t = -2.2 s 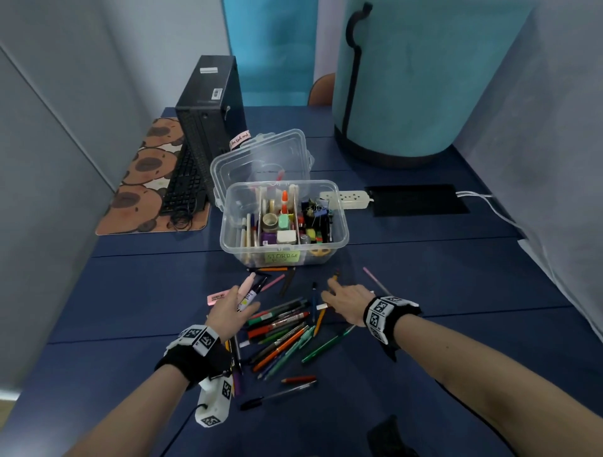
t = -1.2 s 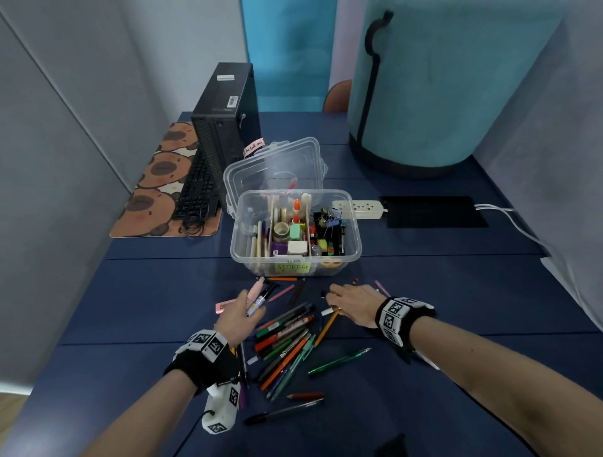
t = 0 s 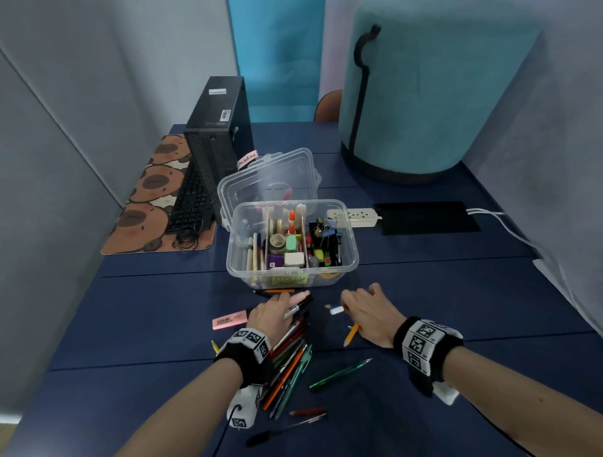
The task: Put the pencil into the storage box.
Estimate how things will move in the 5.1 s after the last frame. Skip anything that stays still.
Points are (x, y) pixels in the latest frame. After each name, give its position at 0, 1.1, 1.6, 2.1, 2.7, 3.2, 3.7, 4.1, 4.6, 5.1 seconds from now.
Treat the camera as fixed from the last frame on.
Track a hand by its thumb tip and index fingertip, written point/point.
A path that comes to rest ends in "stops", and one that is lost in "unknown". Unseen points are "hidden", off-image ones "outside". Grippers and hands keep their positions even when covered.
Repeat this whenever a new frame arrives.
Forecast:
pink pen and black-capped marker: (297, 306) (265, 296) (270, 304) (228, 248) (222, 214) (261, 232) (251, 230) (256, 225) (257, 249) (257, 249)
orange pencil with white pen: (354, 330) (353, 310) (350, 317) (330, 256) (330, 252) (325, 254) (328, 256) (323, 251) (308, 243) (256, 237)
left hand: (297, 312)/(287, 298) (277, 312)/(275, 316) (284, 320)/(281, 314) (246, 247)/(251, 254) (233, 213)/(231, 222) (261, 249)/(257, 252) (262, 246)/(259, 249) (258, 244)/(257, 242) (244, 230)/(250, 233) (236, 253)/(235, 247)
right hand: (358, 317)/(349, 311) (334, 302)/(336, 317) (331, 306)/(326, 314) (310, 239)/(311, 254) (313, 229)/(308, 242) (304, 231)/(298, 244) (306, 233)/(300, 246) (301, 230)/(294, 240) (290, 234)/(283, 231) (242, 233)/(240, 229)

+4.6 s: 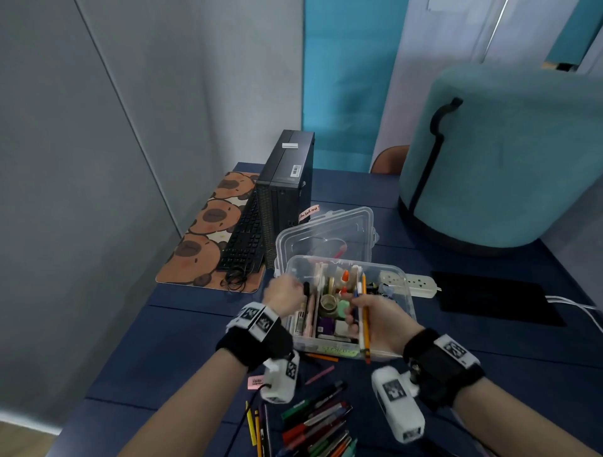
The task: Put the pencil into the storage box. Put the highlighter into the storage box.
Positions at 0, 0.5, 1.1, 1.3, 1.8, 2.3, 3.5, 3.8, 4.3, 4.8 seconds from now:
orange pencil with white pen: (365, 316) (307, 295) (298, 305) stops
pink highlighter: (257, 383) (257, 383) (257, 383) (279, 385) (280, 375) (251, 397) (261, 403) (278, 401) (309, 283) (307, 316)
bunch of red and green markers: (313, 413) (313, 413) (313, 413) (313, 413) (313, 413) (299, 411) (330, 373) (375, 386) (380, 369) (341, 281)
left hand: (297, 287)/(302, 290) (285, 310)/(284, 302) (258, 322)/(265, 335) (277, 388)/(275, 369) (276, 373)/(272, 355) (252, 399)/(244, 387) (263, 414)/(249, 404) (291, 411)/(287, 403) (311, 295)/(318, 290) (300, 316)/(294, 317)
right hand: (347, 304)/(339, 298) (294, 290)/(294, 286) (325, 320)/(315, 320) (363, 386)/(355, 390) (337, 414)/(334, 408) (318, 422)/(307, 391) (343, 386)/(340, 378) (374, 407)/(387, 414) (375, 396)/(372, 388) (325, 281)/(321, 281)

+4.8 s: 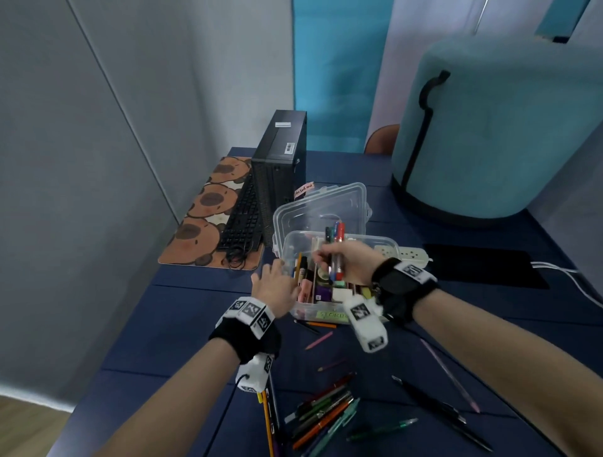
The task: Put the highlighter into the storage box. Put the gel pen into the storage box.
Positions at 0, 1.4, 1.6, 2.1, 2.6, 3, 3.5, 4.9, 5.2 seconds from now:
bunch of red and green markers: (336, 251) (296, 284) (293, 275) (293, 269) stops
pink gel pen: (449, 375) hidden hidden hidden (445, 367) stops
black gel pen: (429, 400) (429, 400) (429, 400) (429, 400) (429, 400) (428, 402) (420, 393) (483, 381) (454, 356)
dark ballpoint pen: (462, 430) (462, 430) (462, 430) (462, 430) (462, 430) hidden hidden (399, 359) (361, 357)
bunch of orange and teal pens: (325, 423) (325, 423) (325, 423) (325, 423) (345, 410) (339, 382) (337, 377) hidden hidden
short red pencil: outside outside outside outside (348, 444) hidden hidden hidden hidden
left hand: (299, 285)/(293, 287) (264, 290)/(270, 292) (265, 292)/(269, 295) (311, 380)/(301, 376) (339, 448)/(333, 399) (325, 405)/(321, 375) (366, 416)/(361, 392) (385, 371)/(387, 362) (355, 373)/(355, 375)
right hand: (321, 249)/(317, 250) (296, 267)/(296, 257) (299, 267)/(299, 278) (327, 335)/(328, 331) (468, 398)/(467, 394) (453, 440)/(464, 420) (427, 408)/(433, 392) (476, 385)/(475, 383) (469, 378)/(461, 360)

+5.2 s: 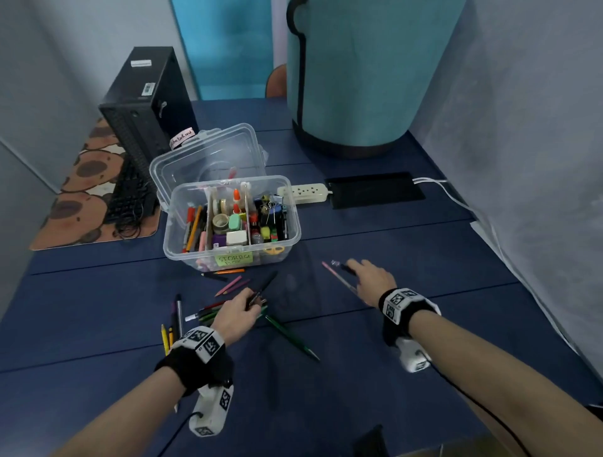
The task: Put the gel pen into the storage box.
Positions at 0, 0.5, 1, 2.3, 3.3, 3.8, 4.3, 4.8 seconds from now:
pink gel pen: (341, 278) (349, 287) (366, 315) hidden hidden hidden hidden hidden
black gel pen: (347, 269) (350, 281) (366, 303) hidden hidden hidden hidden hidden
green gel pen: (292, 337) (292, 337) (303, 333) (168, 314) (179, 308) (199, 301) (202, 311) (189, 308)
dark ballpoint pen: (262, 289) (278, 296) (304, 326) (168, 307) (179, 302) (199, 297) (203, 307) (190, 305)
bunch of orange and teal pens: hidden hidden (236, 318) (234, 328) (253, 312) (271, 306) (255, 292) (247, 297)
left hand: (259, 304)/(258, 306) (271, 318)/(271, 312) (288, 337)/(287, 321) (169, 325)/(159, 333) (180, 321)/(169, 330) (196, 319)/(185, 320) (208, 329)/(213, 337) (205, 320)/(202, 324)
right hand: (358, 283)/(353, 271) (359, 287)/(359, 276) (360, 306)/(359, 310) (252, 326)/(245, 299) (253, 317)/(260, 317) (267, 308)/(264, 318) (256, 308)/(259, 305) (253, 316)/(250, 315)

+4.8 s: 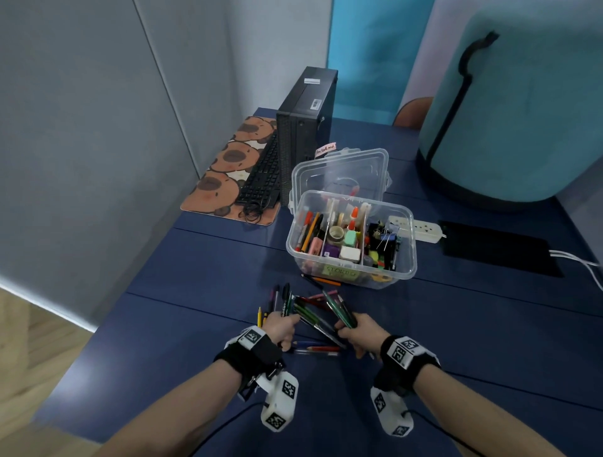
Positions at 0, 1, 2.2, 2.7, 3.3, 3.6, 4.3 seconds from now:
green gel pen: (285, 302) (300, 293) (296, 203) (314, 202) hidden hidden hidden
dark ballpoint pen: (288, 300) (304, 290) (298, 200) (319, 202) hidden hidden hidden
bunch of orange and teal pens: (341, 312) (369, 330) (353, 294) (366, 291) (360, 285) (361, 286) (361, 248)
left hand: (297, 318)/(295, 321) (307, 311)/(291, 313) (304, 227)/(299, 232) (320, 221)/(322, 229) (322, 233)/(318, 231) (323, 238)/(316, 238) (300, 217)/(300, 221)
right hand: (342, 333)/(338, 330) (358, 341)/(356, 340) (338, 298)/(346, 307) (349, 293)/(360, 304) (345, 289)/(355, 297) (345, 289)/(357, 299) (347, 239)/(346, 249)

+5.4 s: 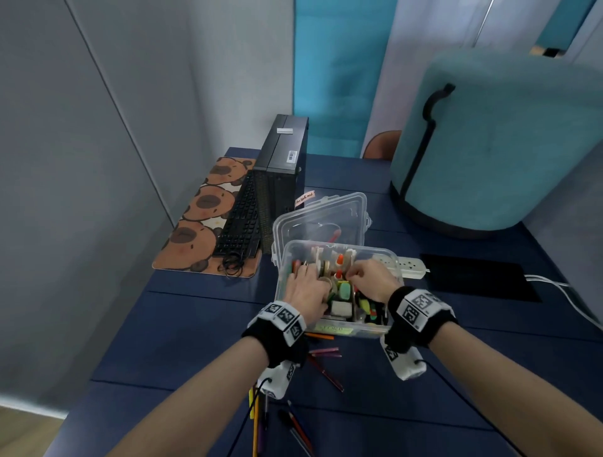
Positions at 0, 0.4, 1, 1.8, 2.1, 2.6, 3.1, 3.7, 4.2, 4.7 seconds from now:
clear pen with black cap: (295, 433) (295, 433) (295, 433) (295, 433) outside outside stops
bunch of orange and teal pens: (298, 271) (297, 271) (294, 283) stops
purple and grey pens: (266, 399) (266, 399) (266, 399) (266, 399) (266, 399) (290, 389) (298, 368) (357, 425) outside (329, 387)
long orange pencil: (256, 425) (256, 425) (256, 425) (256, 425) (256, 425) (256, 425) (256, 425) (256, 425) (256, 425) (274, 435)
left hand: (325, 300)/(322, 295) (319, 301)/(322, 288) (304, 303)/(300, 300) (246, 371)/(236, 376) (282, 401)/(246, 392) (287, 393)/(266, 378) (286, 376)/(274, 367) (326, 393)/(323, 390) (322, 436)/(336, 423) (278, 423)/(265, 427)
right hand: (352, 277)/(344, 282) (355, 291)/(348, 293) (309, 298)/(306, 298) (304, 348)/(305, 351) (308, 451)/(320, 437) (328, 409)/(335, 412) (335, 409)/(342, 414) (338, 373)/(324, 412) (328, 410)/(320, 412) (330, 387)/(335, 373)

